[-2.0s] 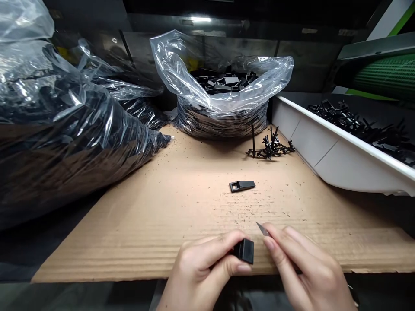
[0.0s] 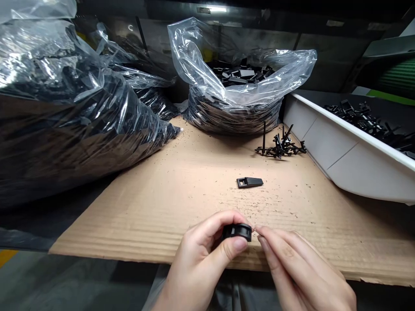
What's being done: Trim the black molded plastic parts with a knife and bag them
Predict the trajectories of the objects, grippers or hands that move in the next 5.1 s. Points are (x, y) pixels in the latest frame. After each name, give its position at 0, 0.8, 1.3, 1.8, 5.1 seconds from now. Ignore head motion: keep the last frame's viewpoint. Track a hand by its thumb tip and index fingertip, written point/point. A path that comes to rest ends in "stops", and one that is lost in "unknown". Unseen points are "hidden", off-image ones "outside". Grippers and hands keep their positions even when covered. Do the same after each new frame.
metal utility knife: (257, 232) (255, 249) (261, 249) (266, 249) hidden
black blocky plastic part: (237, 232) (241, 241) (244, 242) (251, 253) (246, 241)
left hand: (244, 237)/(250, 228) (248, 246)/(260, 243) (234, 244)/(255, 235) (238, 252)/(260, 252) (250, 244)/(265, 235)
right hand: (265, 252)/(255, 238) (258, 249)/(262, 282) unknown

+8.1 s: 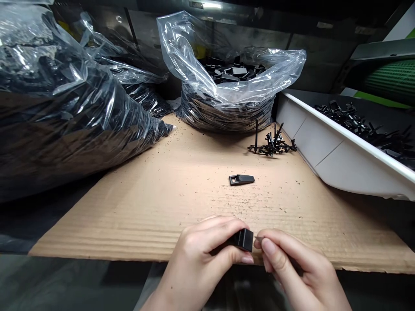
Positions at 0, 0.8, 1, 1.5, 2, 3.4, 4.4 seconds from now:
metal utility knife: (259, 239) (270, 255) (266, 248) (260, 237) (255, 247) (253, 179) hidden
black blocky plastic part: (243, 239) (241, 241) (241, 243) (244, 251) (242, 244) hidden hidden
flat tapered black plastic part: (241, 180) (241, 180) (241, 180) (241, 180) (241, 180) (241, 180) (238, 219)
left hand: (248, 251)/(258, 246) (246, 253)/(259, 250) (243, 250)/(258, 248) (248, 251)/(260, 251) (243, 251)/(258, 250) (192, 232)/(204, 238) (231, 229)/(241, 229)
right hand: (262, 246)/(257, 264) (267, 264)/(251, 244) unknown

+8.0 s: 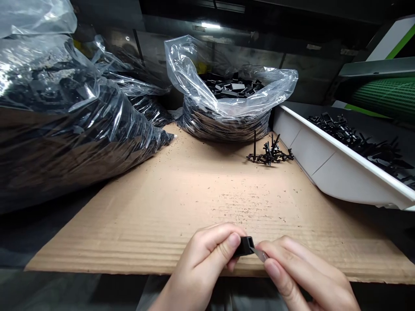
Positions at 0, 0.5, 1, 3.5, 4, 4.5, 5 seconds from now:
metal utility knife: hidden (264, 237) (258, 245) outside (246, 206) (294, 202) (285, 213)
black branched plastic runner: hidden hidden hidden outside (241, 213) (250, 197) (293, 178)
black blocky plastic part: hidden hidden hidden hidden (232, 230) (232, 227) (248, 234)

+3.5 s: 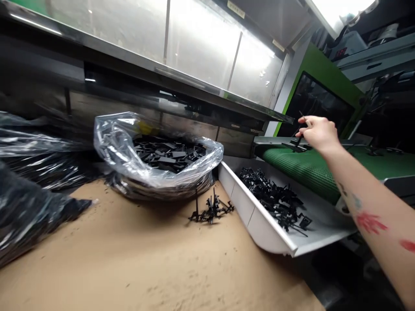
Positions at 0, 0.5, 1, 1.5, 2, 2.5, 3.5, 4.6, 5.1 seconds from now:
metal utility knife: (307, 122) outside (233, 281) (224, 305) outside outside outside outside outside
black branched plastic runner: (298, 143) outside (189, 289) (226, 254) stops
flat tapered black plastic part: hidden hidden (198, 297) (199, 284) stops
right hand: (311, 119)/(298, 127) (182, 310)/outside (195, 268)/(198, 278) outside/(226, 261) unknown

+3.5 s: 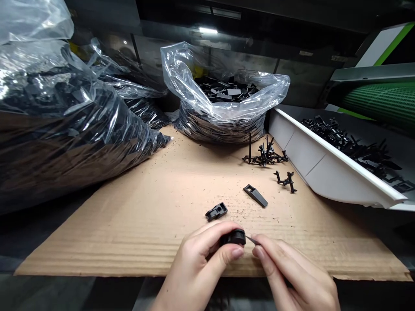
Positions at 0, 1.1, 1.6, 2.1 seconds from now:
metal utility knife: (254, 241) (257, 272) (257, 263) (258, 256)
black blocky plastic part: (233, 238) (238, 250) (243, 255) (244, 257)
left hand: (239, 248)/(244, 226) (232, 254)/(251, 250) (230, 256)/(244, 241) (232, 258)/(245, 244)
right hand: (261, 259)/(253, 244) (256, 272)/(252, 296) unknown

